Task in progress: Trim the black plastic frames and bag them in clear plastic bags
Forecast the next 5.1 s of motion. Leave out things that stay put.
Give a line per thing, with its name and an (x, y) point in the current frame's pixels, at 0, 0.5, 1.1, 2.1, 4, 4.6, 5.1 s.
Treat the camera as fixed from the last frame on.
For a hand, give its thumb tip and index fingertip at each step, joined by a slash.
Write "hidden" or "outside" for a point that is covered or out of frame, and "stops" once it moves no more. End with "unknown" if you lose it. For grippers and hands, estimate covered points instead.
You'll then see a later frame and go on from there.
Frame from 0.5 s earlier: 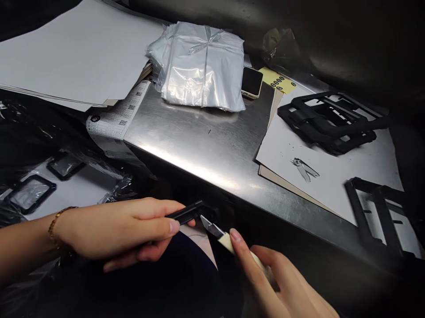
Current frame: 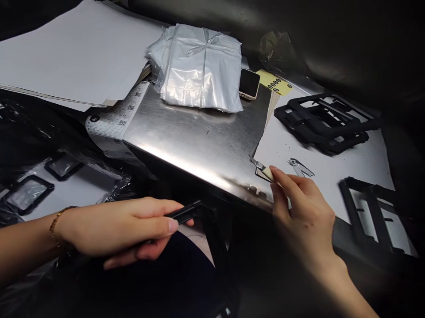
black plastic frame: (197, 232) (195, 226) (190, 224) (187, 223) hidden (133, 235) (140, 265)
clear plastic bag: hidden hidden hidden hidden (215, 90) (177, 202) (166, 189)
left hand: (180, 223)/(169, 242) (184, 213)/(173, 233) (182, 211)/(174, 231) (177, 214)/(172, 231) unknown
right hand: (272, 187)/(269, 169) (213, 216)/(206, 210) (202, 209)/(199, 211) (199, 217)/(196, 225) (209, 109)/(207, 122) (204, 208)/(204, 217) (163, 207)/(162, 215)

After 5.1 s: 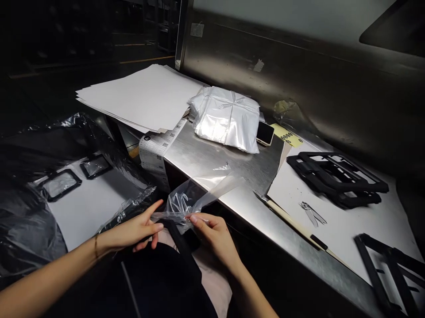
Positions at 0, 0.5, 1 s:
black plastic frame: (159, 265) (161, 273) (189, 246)
clear plastic bag: (193, 201) (200, 259) (196, 239)
left hand: (163, 223)/(163, 211) (163, 229)/(156, 240) (178, 216)/(172, 234)
right hand: (192, 214)/(187, 223) (165, 297)/(158, 315) (216, 225)/(207, 225)

